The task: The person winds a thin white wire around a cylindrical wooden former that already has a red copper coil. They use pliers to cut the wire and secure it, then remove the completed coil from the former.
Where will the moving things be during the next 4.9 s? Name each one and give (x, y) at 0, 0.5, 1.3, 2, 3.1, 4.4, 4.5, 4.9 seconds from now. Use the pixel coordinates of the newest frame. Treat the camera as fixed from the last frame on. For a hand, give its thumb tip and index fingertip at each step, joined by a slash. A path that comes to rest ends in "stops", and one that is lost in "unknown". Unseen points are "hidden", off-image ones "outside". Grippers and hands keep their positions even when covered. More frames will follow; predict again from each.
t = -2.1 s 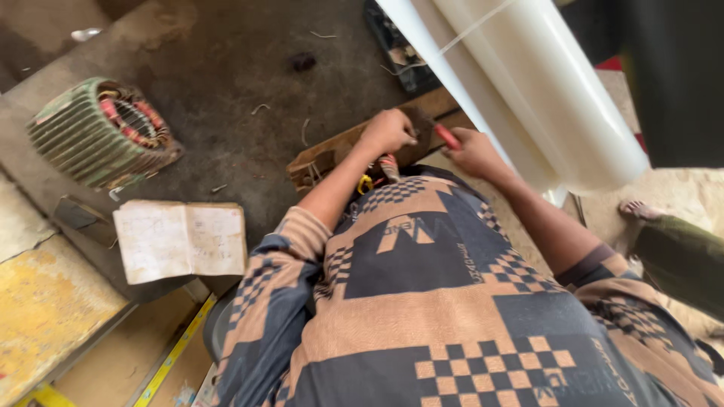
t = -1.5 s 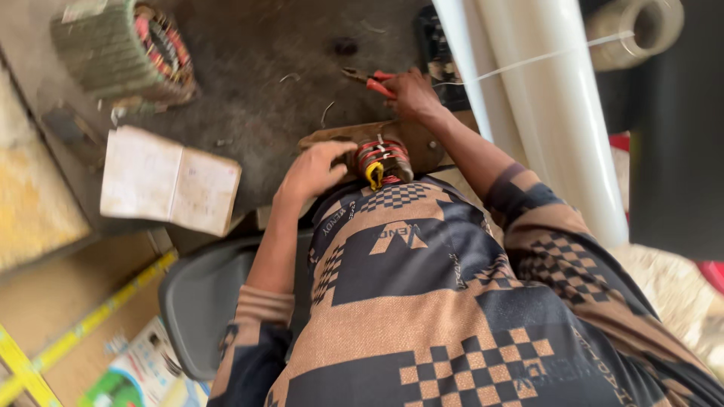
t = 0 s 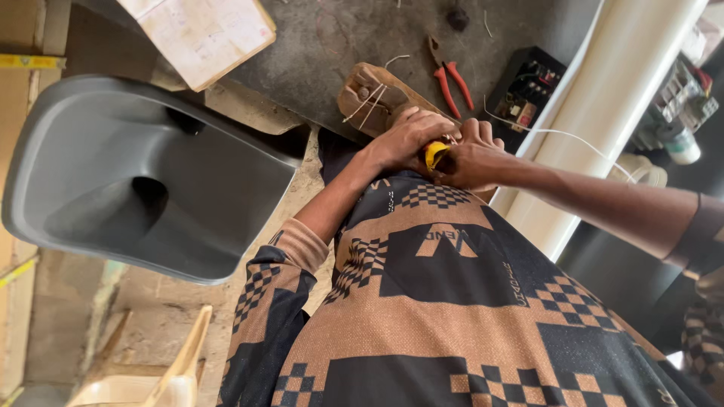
stepped wooden coil former: (398, 113) (400, 120) (408, 88) outside (634, 198) (631, 227) (622, 218) (637, 202)
red copper wire coil: (441, 140) (421, 134) (432, 119) (717, 295) (577, 321) (563, 396) (555, 390) (548, 401)
left hand: (433, 174)/(455, 133) (409, 157)/(391, 145) (410, 115)/(385, 114) (643, 313)/(562, 112) outside/(547, 269) outside/(559, 337) outside/(564, 344) outside/(543, 358)
right hand: (433, 183)/(442, 163) (441, 154)/(449, 129) (443, 108)/(447, 78) outside outside/(639, 223) outside/(627, 334) outside/(603, 334) outside/(579, 324)

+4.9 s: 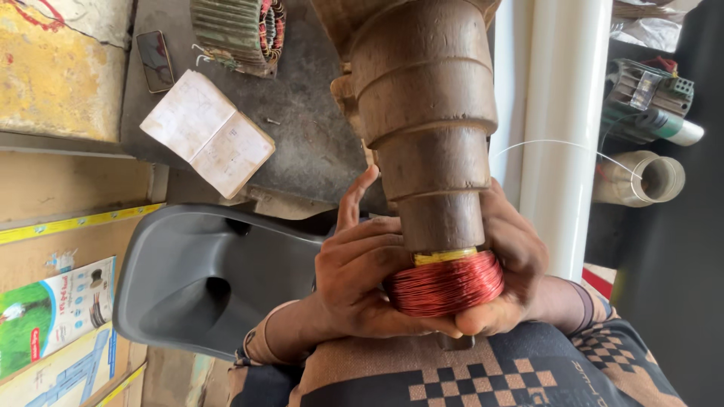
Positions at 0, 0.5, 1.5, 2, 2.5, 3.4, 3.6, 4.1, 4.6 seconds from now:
red-handled pliers: hidden hidden hidden hidden (479, 77) (512, 230) (518, 225) (518, 240) (528, 225)
stepped wooden coil former: (424, 102) (433, 101) (458, 93) (334, 113) (249, 113) (382, 108) (367, 109) (371, 130) (396, 128)
red copper wire coil: (443, 285) (448, 291) (412, 271) (305, 294) (295, 278) (383, 309) (382, 308) (380, 332) (384, 332)
left hand: (449, 339)/(432, 251) (445, 335)/(433, 265) (414, 256)/(395, 234) (323, 357)/(296, 255) (307, 315)/(293, 236) (385, 287)/(352, 275) (380, 289)/(353, 278) (374, 298)/(352, 285) (380, 299)/(357, 284)
right hand: (465, 326)/(463, 221) (477, 339)/(448, 254) (498, 207)/(494, 167) (412, 149)/(430, 132) (469, 118)/(479, 87) (581, 224)/(499, 172) (571, 237)/(504, 176) (572, 229)/(498, 180) (588, 217)/(511, 179)

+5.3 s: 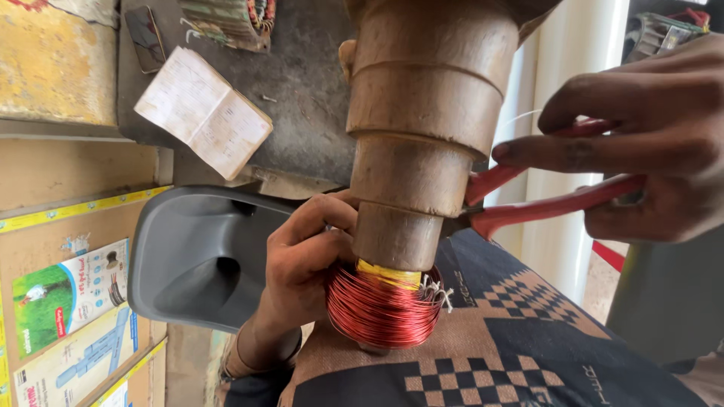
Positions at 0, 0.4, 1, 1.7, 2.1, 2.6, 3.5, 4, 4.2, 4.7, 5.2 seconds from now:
red-handled pliers: (526, 201) (551, 200) (546, 174) hidden hidden hidden hidden hidden hidden hidden hidden
stepped wooden coil former: (428, 102) (448, 119) (437, 101) (439, 116) (457, 116) (460, 102) (456, 117) (456, 109) (450, 105) (451, 89) (443, 121)
red copper wire coil: (382, 309) (383, 312) (375, 300) (360, 317) (376, 314) (377, 303) (393, 312) (403, 306) (398, 305) (373, 297) (359, 333)
left hand: (387, 270)/(358, 261) (389, 267)/(351, 264) (419, 291)/(379, 252) (379, 282)/(357, 268) (386, 285)/(370, 263) (386, 273)/(366, 246) (389, 287)/(373, 253) (390, 276)/(371, 248) (381, 274)/(367, 256) (372, 255)/(353, 231) (360, 278)/(336, 257)
right hand: (556, 205)/(532, 199) (591, 214)/(556, 147) (543, 209)/(562, 163) (453, 156)/(465, 160) (487, 106)/(501, 98) outside (425, 246)/(401, 232) (431, 240)/(413, 212) (432, 251)/(417, 220) (521, 186)/(520, 177) (429, 130)/(417, 130)

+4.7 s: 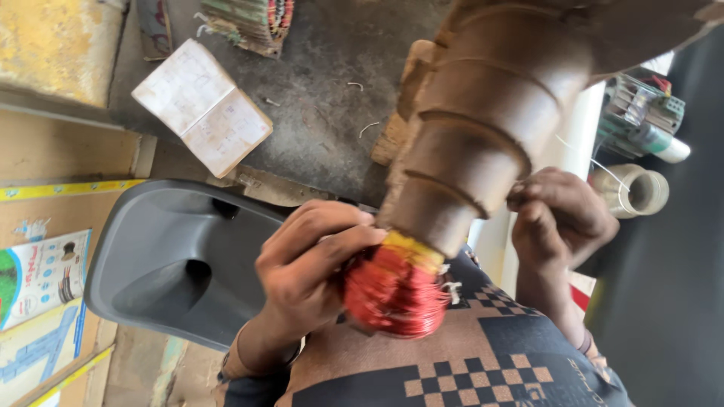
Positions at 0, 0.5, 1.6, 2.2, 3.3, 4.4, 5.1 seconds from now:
stepped wooden coil former: (492, 102) (450, 132) (462, 129) (440, 136) (415, 150) (451, 91) (454, 10)
red copper wire coil: (395, 294) (378, 329) (397, 322) (466, 346) (496, 368) (548, 358) (585, 345)
left hand: (395, 253)/(382, 227) (381, 275)/(361, 252) (408, 275)/(385, 254) (454, 302)/(442, 291) (439, 305)/(448, 301) (545, 330)/(570, 212) unknown
right hand: (530, 204)/(529, 196) (431, 148)/(418, 147) (455, 386)/(457, 258) (478, 355)/(480, 298) (502, 330)/(492, 334) (552, 355)/(531, 331) (615, 348)/(605, 339)

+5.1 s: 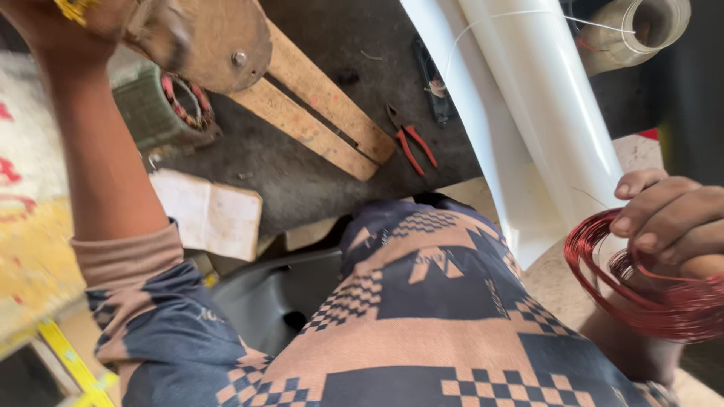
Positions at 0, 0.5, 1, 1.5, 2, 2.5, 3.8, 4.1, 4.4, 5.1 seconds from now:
stepped wooden coil former: (250, 55) outside outside (238, 1) stops
red copper wire coil: (639, 277) (543, 258) (498, 204) (484, 180) (463, 167) (462, 152) (481, 170) (492, 160) (515, 150) (543, 169)
right hand: (676, 269)/(663, 254) (550, 246)/(550, 246) (498, 193)/(509, 187) (487, 171)/(495, 167) (456, 182)/(471, 172) (457, 175)/(469, 153) (495, 168)/(498, 167) (521, 163)/(512, 159) (535, 146)/(520, 139) (572, 179)/(553, 166)

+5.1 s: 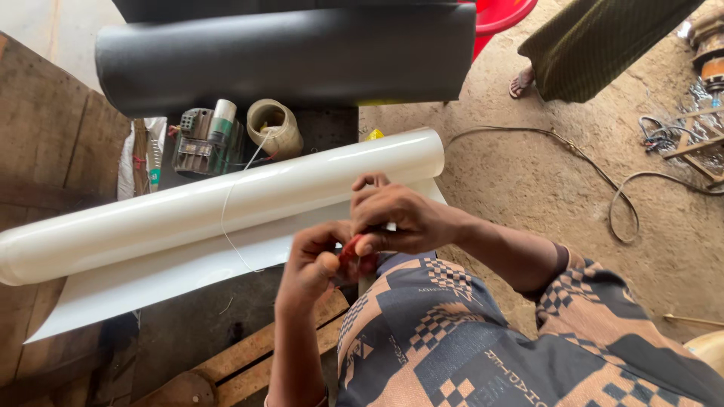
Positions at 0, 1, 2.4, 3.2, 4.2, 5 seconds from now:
red copper wire coil: (356, 256) (362, 228) (367, 231) (353, 216) (365, 209) (363, 196)
left hand: (335, 263)/(357, 248) (338, 220)/(317, 200) (326, 233)/(342, 231) (321, 220)/(315, 214) (343, 204)/(341, 199) (349, 199)/(339, 187)
right hand: (360, 254)/(357, 248) (356, 216)/(356, 212) (360, 219)/(359, 218) (350, 210)/(346, 207) (356, 194)/(352, 190) (354, 195)/(353, 192)

